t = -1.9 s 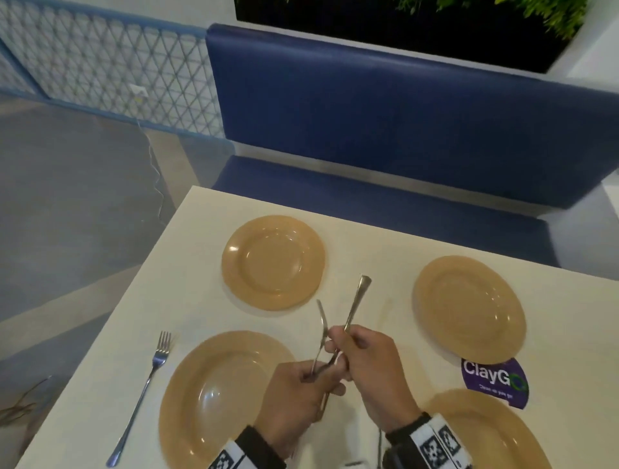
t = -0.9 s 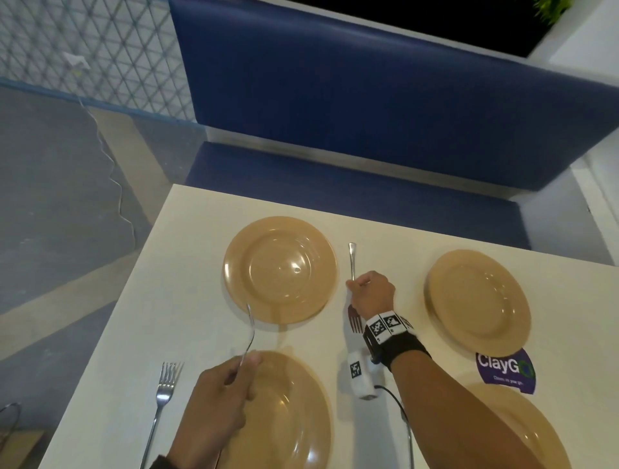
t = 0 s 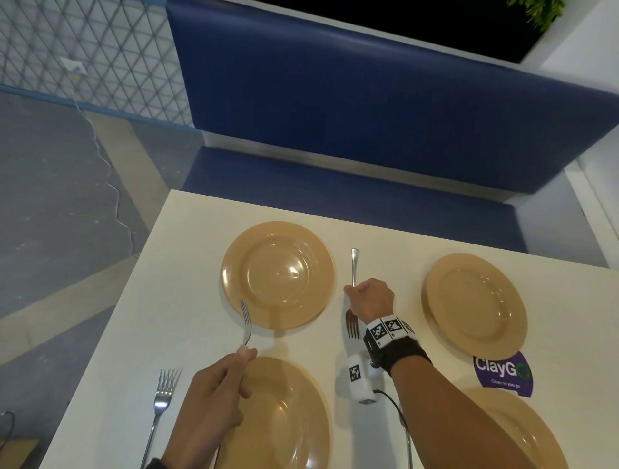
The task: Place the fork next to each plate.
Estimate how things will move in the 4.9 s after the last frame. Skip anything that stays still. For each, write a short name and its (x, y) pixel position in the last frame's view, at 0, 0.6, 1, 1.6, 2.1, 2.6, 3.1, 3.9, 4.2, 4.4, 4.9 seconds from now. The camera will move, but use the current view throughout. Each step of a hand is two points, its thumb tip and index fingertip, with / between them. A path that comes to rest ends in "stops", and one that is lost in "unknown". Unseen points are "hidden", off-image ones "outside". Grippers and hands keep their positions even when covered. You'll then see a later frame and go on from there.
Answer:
silver fork: (243, 350) (260, 365) (328, 395) (435, 429) (580, 359) (576, 322) (536, 320) (546, 329) stops
left hand: (241, 345)/(262, 353) (269, 344)/(287, 352) (334, 351)/(337, 346) (414, 463)/(406, 467) (476, 464)/outside outside (496, 395)/(490, 411) (527, 418)/(505, 424) (540, 446)/(513, 446) (558, 450)/(517, 447) (526, 452)/(518, 454)
right hand: (350, 287)/(355, 295) (354, 297)/(355, 305) (334, 428)/(337, 452) (463, 376)/(475, 361) (565, 359)/(560, 369) (575, 322)/(567, 326) (541, 331)/(542, 335) (544, 331)/(551, 343) (544, 331)/(547, 338) (544, 331)/(548, 338) (541, 327)/(545, 336)

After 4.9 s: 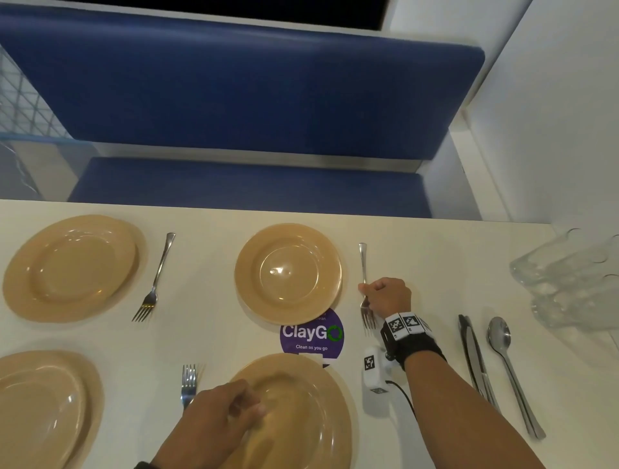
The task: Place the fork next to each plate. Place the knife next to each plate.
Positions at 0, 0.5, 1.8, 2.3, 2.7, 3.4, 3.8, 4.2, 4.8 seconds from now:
silver table knife: hidden hidden hidden hidden hidden (368, 437) (379, 409) (370, 447) (382, 419)
silver table knife: hidden hidden hidden hidden hidden hidden hidden (244, 416) (126, 464)
silver table knife: (477, 363) (477, 363) (480, 381) (474, 370) (479, 373) (369, 460) (314, 468) (241, 446) outside
left hand: (266, 411)/(258, 415) (219, 399)/(211, 413) (246, 456)/(231, 461) outside outside (374, 423)/(389, 425) (342, 427)/(334, 432) (288, 412)/(285, 423) outside
right hand: (362, 287)/(367, 295) (362, 275)/(368, 285) (475, 396)/(487, 400) (469, 386)/(481, 382) (475, 398)/(484, 395) (380, 466)/outside (395, 447)/(378, 453) outside (381, 439)/(380, 434)

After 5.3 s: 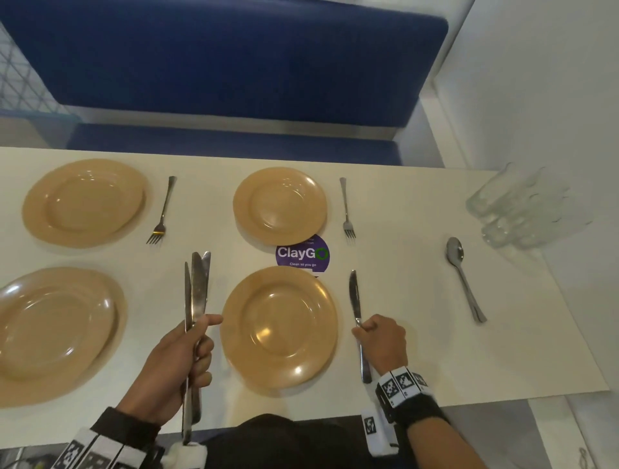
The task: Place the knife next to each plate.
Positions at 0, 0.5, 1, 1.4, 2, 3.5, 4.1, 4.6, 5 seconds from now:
silver table knife: (359, 326) (358, 326) (359, 327) (348, 312) stops
silver table knife: (196, 334) (213, 330) (218, 334) (241, 339) (124, 360) (139, 341) (166, 295) stops
silver table knife: hidden hidden hidden (226, 337) (67, 344) outside outside (91, 251) outside
silver table knife: (189, 348) (207, 345) (204, 350) (216, 359) (59, 362) outside outside (36, 341) outside
left hand: (205, 317)/(223, 318) (219, 310)/(239, 316) (222, 319)/(234, 324) (234, 322)/(251, 324) (108, 325)/(109, 342) outside outside/(7, 300) (47, 326)/(73, 336) outside
right hand: (355, 327)/(360, 335) (354, 326)/(361, 335) (349, 312)/(355, 323) (225, 363)/(241, 369) (114, 361)/(117, 366) (128, 335)/(138, 333) outside (101, 199)/(106, 222) outside

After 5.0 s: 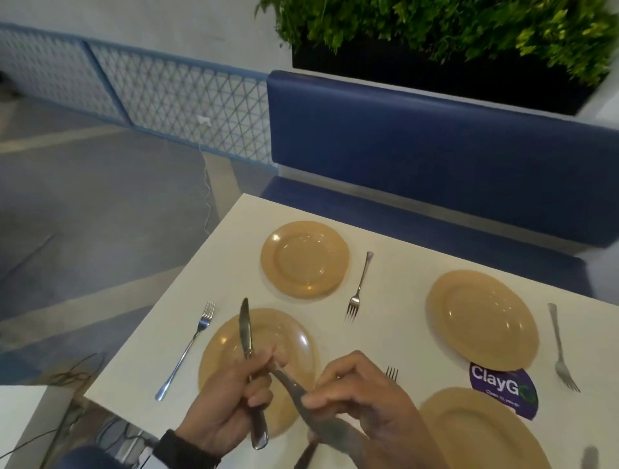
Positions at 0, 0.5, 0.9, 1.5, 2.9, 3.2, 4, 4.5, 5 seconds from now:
silver table knife: (305, 401) (238, 328) (209, 275) (245, 246) (255, 247) (257, 247) (256, 247) (255, 247) (252, 240)
silver table knife: (251, 372) (205, 289) (197, 255) (240, 229) (258, 229) (251, 229) (261, 229) (261, 227) (248, 221)
tan round plate: (305, 259) (305, 259) (305, 259) (305, 259) (305, 259) (297, 244) (306, 261) (301, 255) (293, 242)
left hand: (272, 349)/(277, 351) (221, 278)/(232, 275) (219, 252)/(219, 258) (252, 243)/(249, 244) (258, 242)/(259, 238) (258, 235)/(256, 227) (260, 242)/(264, 228) (260, 242)/(264, 228) (248, 223)/(253, 230)
right hand: (317, 411)/(308, 397) (230, 336)/(224, 356) (199, 272)/(200, 285) (231, 265)/(224, 272) (276, 284)/(277, 284) (255, 263)/(258, 261) (282, 296)/(292, 279) (277, 286)/(290, 274) (275, 265)/(287, 254)

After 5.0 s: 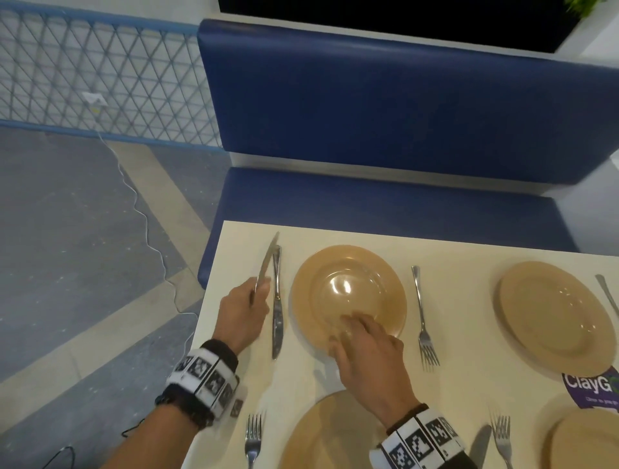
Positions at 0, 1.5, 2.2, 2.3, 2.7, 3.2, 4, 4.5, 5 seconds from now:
silver table knife: (261, 276) (435, 377) (433, 376) (433, 376) (434, 378) (433, 379) (496, 359) (540, 395) (509, 333)
left hand: (266, 281)/(271, 284) (281, 274)/(274, 269) (284, 273)/(273, 267) (283, 275)/(274, 269) (283, 274)/(270, 264) (282, 275)/(268, 266) (455, 389)/(466, 431) (509, 351)/(502, 372) (492, 327)/(498, 327)
right hand: (334, 341)/(338, 314) (432, 332)/(417, 361) (428, 335)/(413, 364) (428, 335)/(413, 364) (429, 336)/(414, 365) (428, 337)/(414, 366) (522, 311)/(510, 318) (559, 423)/(560, 431) (517, 350)/(521, 360)

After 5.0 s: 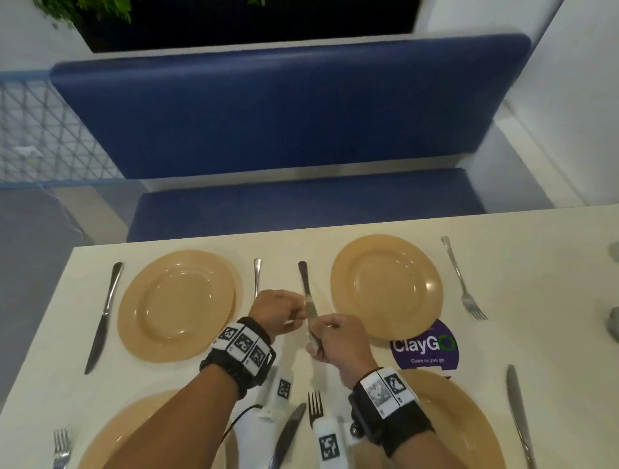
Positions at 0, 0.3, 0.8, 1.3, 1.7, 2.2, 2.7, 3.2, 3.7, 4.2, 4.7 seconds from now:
silver table knife: (310, 309) (317, 300) (314, 296) (315, 295) (315, 295) (312, 290) stops
left hand: (303, 306)/(305, 305) (314, 285)/(309, 293) (319, 288)/(299, 274) (316, 297)/(314, 262) (316, 297)/(314, 263) (314, 292)/(314, 261) (314, 289)/(314, 259) (314, 291)/(314, 259) (314, 290)/(313, 257) (262, 312)/(265, 273) (261, 297)/(259, 258)
right hand: (313, 324)/(309, 334) (319, 315)/(315, 323) (318, 336)/(321, 321) (320, 341)/(319, 313) (312, 340)/(318, 314) (312, 342)/(313, 312) (310, 335)/(313, 309) (306, 350)/(311, 320) (302, 341)/(310, 314) (247, 372)/(253, 339) (245, 350)/(253, 312)

